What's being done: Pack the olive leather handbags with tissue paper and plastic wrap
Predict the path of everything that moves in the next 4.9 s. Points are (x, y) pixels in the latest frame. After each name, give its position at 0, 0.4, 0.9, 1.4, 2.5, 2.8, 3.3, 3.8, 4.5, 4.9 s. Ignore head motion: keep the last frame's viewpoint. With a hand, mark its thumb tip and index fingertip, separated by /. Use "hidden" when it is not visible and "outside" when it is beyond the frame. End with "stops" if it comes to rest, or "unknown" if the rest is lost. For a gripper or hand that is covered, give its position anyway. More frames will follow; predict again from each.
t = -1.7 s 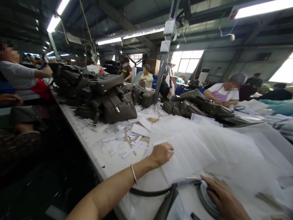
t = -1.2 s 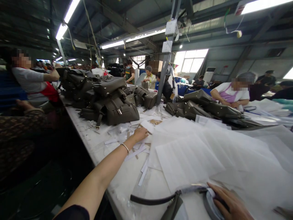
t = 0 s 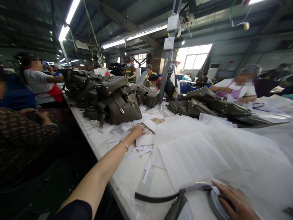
brown and white hang tag: hidden hidden hidden (144, 130) (152, 143) (204, 217) hidden outside hidden hidden
left hand: (145, 132)/(144, 129) (147, 131)/(145, 129) (149, 131)/(148, 127) (146, 128)/(144, 124) (168, 121)/(164, 121) (224, 164)/(213, 160) outside (187, 179)/(188, 185) (191, 192)/(196, 194) (186, 183)/(187, 187)
right hand: (218, 195)/(213, 183) (219, 195)/(213, 183) (218, 195)/(212, 183) (218, 195)/(212, 183) (218, 184)/(210, 170) (209, 200)/(199, 181) outside outside (190, 202)/(191, 204) (193, 206)/(193, 202)

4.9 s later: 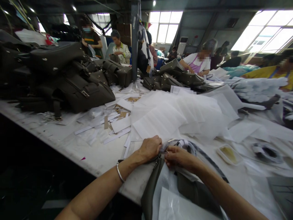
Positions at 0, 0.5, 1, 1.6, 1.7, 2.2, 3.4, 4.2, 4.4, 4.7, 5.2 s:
brown and white hang tag: hidden (178, 159) (165, 143) (169, 142) (170, 141) (168, 138) (158, 148) (163, 137) (160, 138) (152, 132) (161, 167)
left hand: (160, 146)/(161, 148) (161, 141)/(160, 146) (164, 143)/(160, 147) (162, 141)/(158, 144) (162, 142)/(160, 142) (162, 142)/(158, 144) (158, 138)/(157, 133) (155, 139)/(154, 130) (160, 141)/(157, 137) (152, 132)/(149, 137) (160, 162)/(154, 163)
right hand: (165, 159)/(165, 157) (169, 143)/(166, 149) (163, 147)/(163, 150) (161, 147)/(166, 148) (161, 148)/(166, 148) (163, 143)/(163, 142) (159, 150)/(166, 155) (164, 138)/(165, 142) (162, 141)/(163, 143) (167, 142)/(169, 140) outside

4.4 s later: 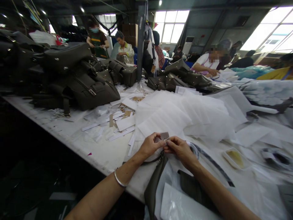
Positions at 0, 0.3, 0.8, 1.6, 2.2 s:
olive handbag in plastic wrap: (185, 194) (185, 194) (185, 194) outside outside
brown and white hang tag: (164, 137) (157, 132) (165, 166) hidden hidden
left hand: (164, 141)/(161, 137) (156, 132)/(153, 137) (164, 161)/(158, 162) (185, 208)/(194, 204) (243, 216)/(241, 196)
right hand: (166, 141)/(167, 143) (171, 142)/(173, 140) outside outside outside

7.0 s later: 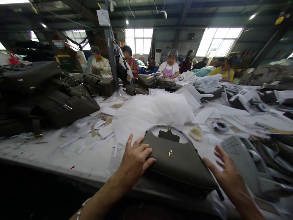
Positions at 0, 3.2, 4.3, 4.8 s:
white tissue sheet: (135, 130) (135, 124) (176, 152) (172, 149)
left hand: (156, 160)/(154, 152) (178, 163)/(174, 156) (162, 177)/(166, 167) (164, 157)/(169, 152)
right hand: (206, 155)/(217, 146) (138, 118)/(138, 118) (170, 166)/(165, 160) (165, 162)/(163, 157)

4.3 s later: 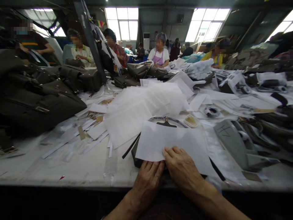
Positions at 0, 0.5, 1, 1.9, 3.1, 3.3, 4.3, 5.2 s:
white tissue sheet: (173, 145) (163, 142) (164, 140) (170, 147) (168, 147) (169, 147) (173, 151) (174, 158)
left hand: (161, 173)/(164, 162) (162, 152)/(166, 146) (159, 153)/(166, 146) (162, 162)/(165, 159) (159, 160)/(165, 158) (160, 161)/(162, 162) (168, 166)/(173, 164) (170, 151)/(161, 140)
right hand: (168, 160)/(162, 155) (163, 157)/(161, 152) (168, 159)/(167, 155) (171, 160)/(166, 159) (169, 156)/(167, 158) (169, 157)/(168, 161) (166, 143)/(165, 144) (169, 140)/(173, 144)

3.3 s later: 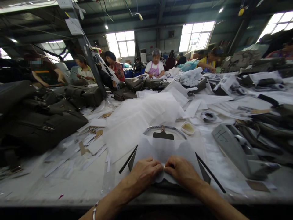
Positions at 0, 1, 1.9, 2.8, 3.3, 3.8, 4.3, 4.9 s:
white tissue sheet: (167, 156) (171, 160) (173, 167) (169, 166) (171, 166) (171, 168) (169, 162) (169, 162)
left hand: (158, 171)/(160, 172) (165, 177)/(171, 174) (168, 160)/(159, 149) (161, 143)/(157, 149) (159, 144)/(157, 147) (156, 144)/(155, 147) (162, 160)/(169, 164) (173, 190)/(172, 169)
right hand: (167, 167)/(166, 171) (163, 152)/(162, 153) (166, 148)/(171, 153) (165, 147)/(172, 156) (168, 140)/(172, 134) unknown

